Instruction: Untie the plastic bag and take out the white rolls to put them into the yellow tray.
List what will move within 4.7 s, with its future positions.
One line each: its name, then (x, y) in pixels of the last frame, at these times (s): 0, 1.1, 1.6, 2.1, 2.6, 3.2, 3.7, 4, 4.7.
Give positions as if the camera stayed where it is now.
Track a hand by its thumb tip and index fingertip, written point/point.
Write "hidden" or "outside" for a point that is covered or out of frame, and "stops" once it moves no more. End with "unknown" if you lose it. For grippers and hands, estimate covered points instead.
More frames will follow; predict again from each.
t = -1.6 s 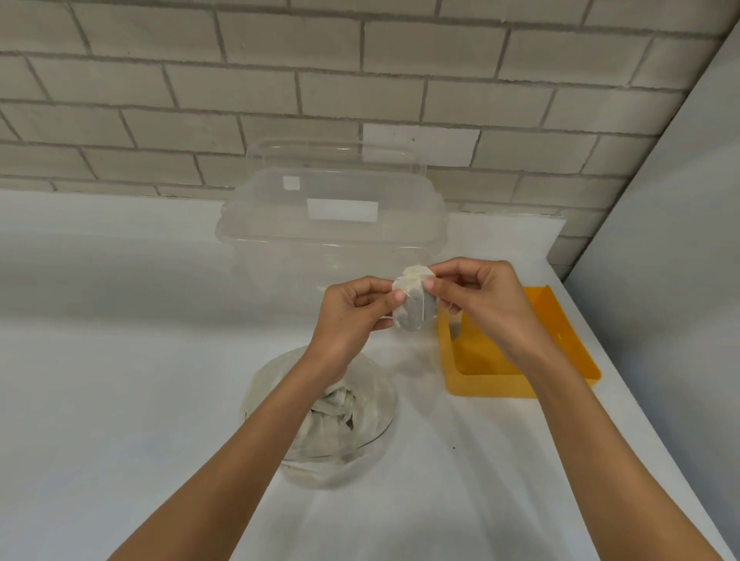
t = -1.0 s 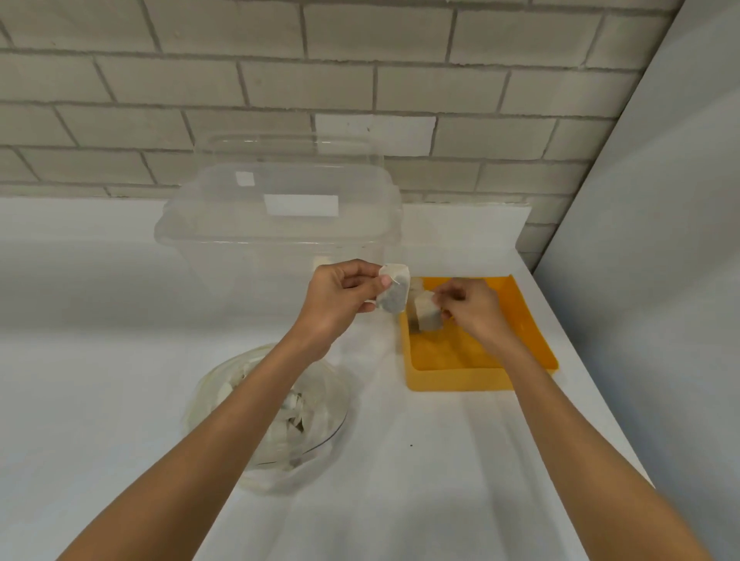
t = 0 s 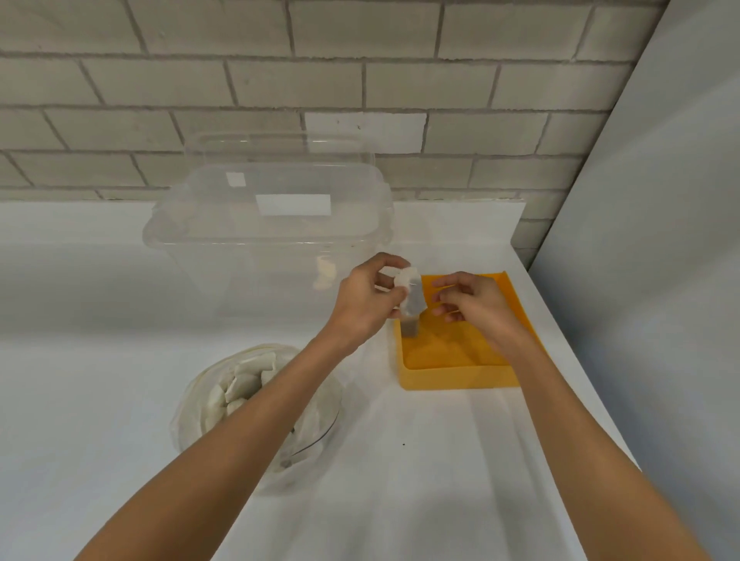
white tea-bag roll: (410, 291) (412, 325) (412, 328) (399, 328) stops
white tea-bag roll: hidden hidden hidden hidden (275, 383) (262, 347) (246, 335) (241, 346) (203, 342)
left hand: (405, 289)/(409, 268) (411, 303)/(417, 306) (407, 298)/(423, 283) (325, 335)/(336, 322) (246, 382)/(263, 378) (254, 348)/(253, 334) (261, 353)/(255, 347) (240, 324)/(241, 319) (202, 321)/(206, 315)
right hand: (443, 295)/(432, 287) (448, 326)/(437, 324) (447, 315)/(436, 314) (370, 305)/(358, 300) (277, 399)/(267, 373) (270, 338)/(263, 351) (256, 319)/(255, 317) (241, 329)/(242, 309) (236, 370)/(238, 370)

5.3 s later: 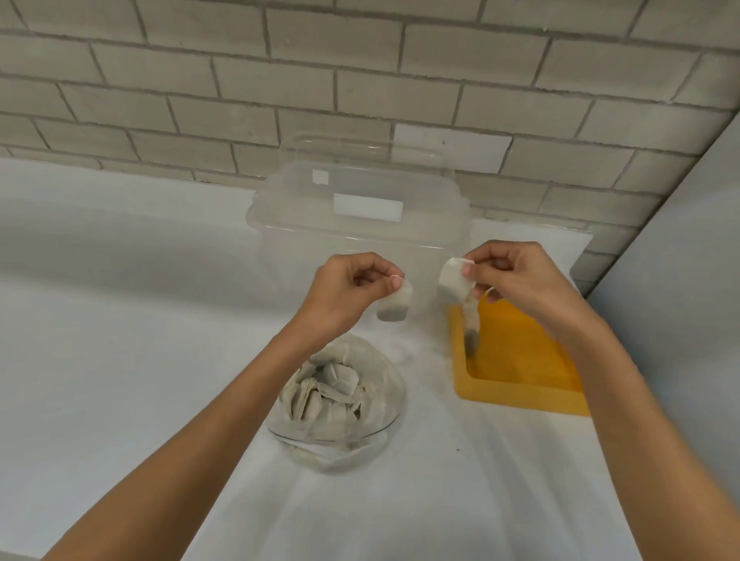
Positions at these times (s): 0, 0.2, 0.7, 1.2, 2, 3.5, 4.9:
white tea-bag roll: (394, 301) (436, 311) (455, 322) (488, 325) (479, 345) (473, 346) (473, 346)
white tea-bag roll: (454, 282) (497, 320) (482, 338) (483, 351) hidden hidden hidden
white tea-bag roll: hidden hidden hidden hidden hidden (345, 352) (317, 328)
left hand: (399, 280)/(401, 278) (443, 290)/(444, 288) (457, 303)/(460, 302) (489, 305)/(489, 304) (478, 317)/(480, 320) (339, 342)/(343, 341) (329, 329)/(329, 311)
right hand: (464, 266)/(461, 267) (498, 311)/(493, 310) (477, 330)/(480, 327) (503, 329)/(496, 317) (516, 345)/(507, 335) (359, 344)/(344, 340) (325, 326)/(329, 323)

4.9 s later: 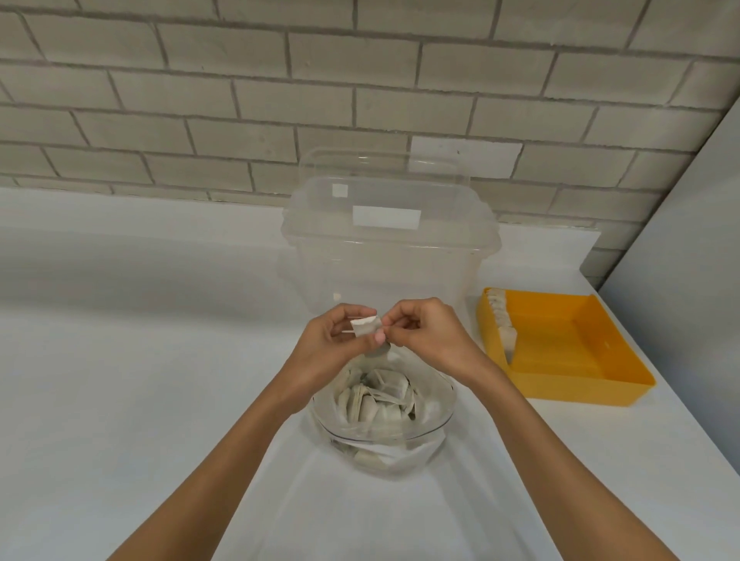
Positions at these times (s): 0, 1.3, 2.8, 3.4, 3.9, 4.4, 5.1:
white tea-bag roll: (369, 334) (418, 305) (539, 345) (516, 357) stops
white tea-bag roll: hidden (457, 310) (521, 357) hidden hidden hidden hidden
left hand: (384, 333)/(379, 316) (423, 294)/(423, 291) (540, 334)/(539, 334) (512, 335)/(511, 331) (498, 334)/(505, 320) (499, 330)/(499, 315) (367, 369)/(383, 367)
right hand: (376, 332)/(379, 329) (467, 310)/(461, 298) (545, 337)/(535, 326) (550, 348)/(536, 340) (548, 343)/(533, 335) (528, 333)/(509, 325) (399, 398)/(394, 388)

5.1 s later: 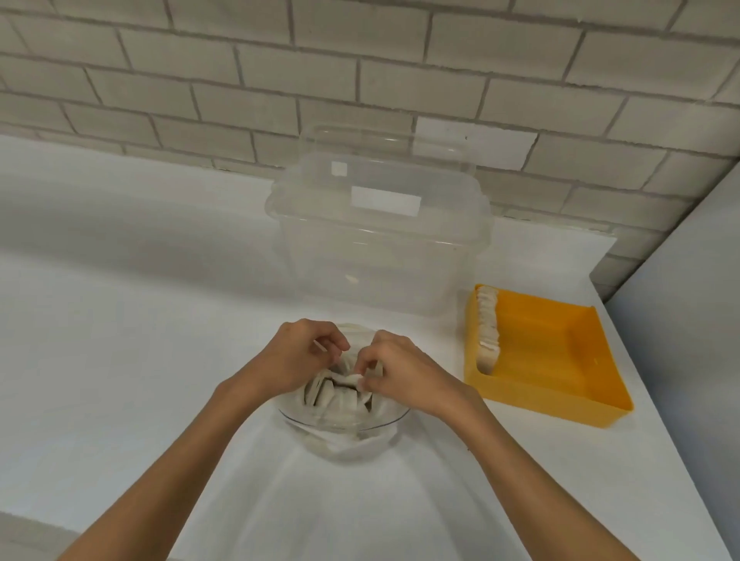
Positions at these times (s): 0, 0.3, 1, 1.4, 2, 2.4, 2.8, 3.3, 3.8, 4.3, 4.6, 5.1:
white tea-bag roll: (350, 377) (355, 341) (332, 339) (326, 351) (369, 316) (455, 318) (471, 328) (478, 340) (501, 358) (485, 362) stops
white tea-bag roll: hidden hidden hidden (358, 371) (394, 316) (499, 309) (490, 360) (487, 358) hidden hidden hidden hidden
left hand: (329, 354)/(345, 354) (331, 347)/(342, 339) (335, 323)/(339, 323) (327, 334)/(329, 334) (372, 300)/(374, 301) (459, 302)/(462, 303) (475, 313)/(478, 313) (479, 326)/(481, 326) (503, 341)/(504, 340) (473, 347)/(474, 330) (471, 349)/(473, 331) (399, 326)/(404, 316)
right hand: (355, 386)/(353, 375) (367, 329)/(365, 331) (360, 351)/(351, 346) (371, 375)/(349, 363) (399, 299)/(391, 300) (509, 296)/(498, 292) (498, 352)/(491, 350) (502, 355)/(493, 338) (504, 357)/(509, 364) (491, 362)/(493, 360) (499, 361)/(502, 353) (428, 326)/(427, 324)

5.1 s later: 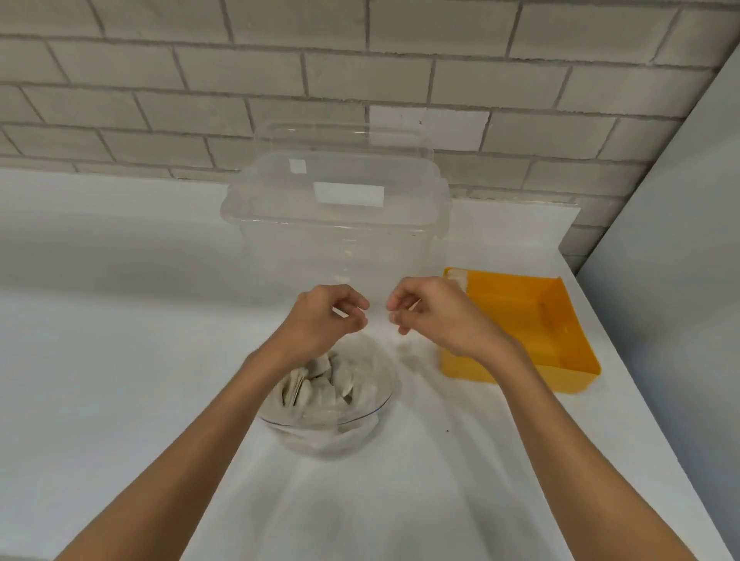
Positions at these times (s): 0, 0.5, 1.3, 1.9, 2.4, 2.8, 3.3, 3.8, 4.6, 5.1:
white tea-bag roll: hidden hidden (318, 318) (323, 290) (366, 282) (417, 281) (429, 287) (440, 285) (427, 295) (439, 307)
white tea-bag roll: hidden hidden hidden hidden (389, 287) (429, 288) (447, 295) (461, 289) (459, 338) (463, 341)
left hand: (364, 317)/(369, 307) (290, 353)/(303, 351) (295, 309)/(314, 315) (337, 302)/(334, 308) (364, 289)/(368, 292) (402, 269)/(413, 288) (438, 292)/(438, 294) (448, 285)/(439, 287) (432, 292)/(422, 300) (437, 304)/(436, 307)
right hand: (393, 314)/(391, 312) (322, 362)/(302, 365) (338, 312)/(336, 311) (331, 321)/(336, 298) (392, 290)/(387, 286) (424, 287)/(424, 287) (451, 283)/(444, 280) (457, 281)/(459, 278) (458, 350)/(462, 341) (473, 334)/(475, 322)

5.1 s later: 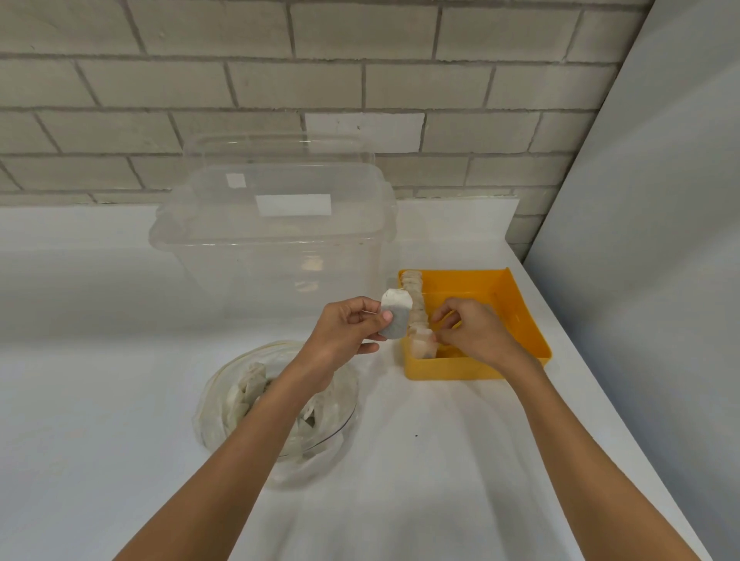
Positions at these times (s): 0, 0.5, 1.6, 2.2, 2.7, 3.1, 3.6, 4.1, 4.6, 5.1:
white tea-bag roll: (394, 313) (427, 319) (422, 343) stops
white tea-bag roll: hidden hidden hidden (261, 408) (265, 378) (267, 361) (225, 365) (231, 351) (327, 317) (432, 291)
white tea-bag roll: hidden hidden hidden hidden hidden hidden (258, 411) (274, 372) (373, 302) (443, 266)
left hand: (392, 311)/(392, 315) (412, 314)/(413, 309) (371, 321)/(376, 321) (234, 408)/(253, 395) (246, 390)/(251, 378) (234, 369)/(248, 350) (228, 343)/(233, 342) (229, 333)/(234, 327) (315, 304)/(328, 300) (434, 265)/(434, 269)
right hand: (432, 335)/(433, 323) (432, 306)/(429, 307) (427, 316)/(421, 307) (260, 407)/(286, 408) (278, 369)/(282, 374) (282, 366)/(279, 364) (280, 394)/(254, 401) (291, 357)/(291, 357) (393, 303)/(385, 293) (463, 282)/(455, 267)

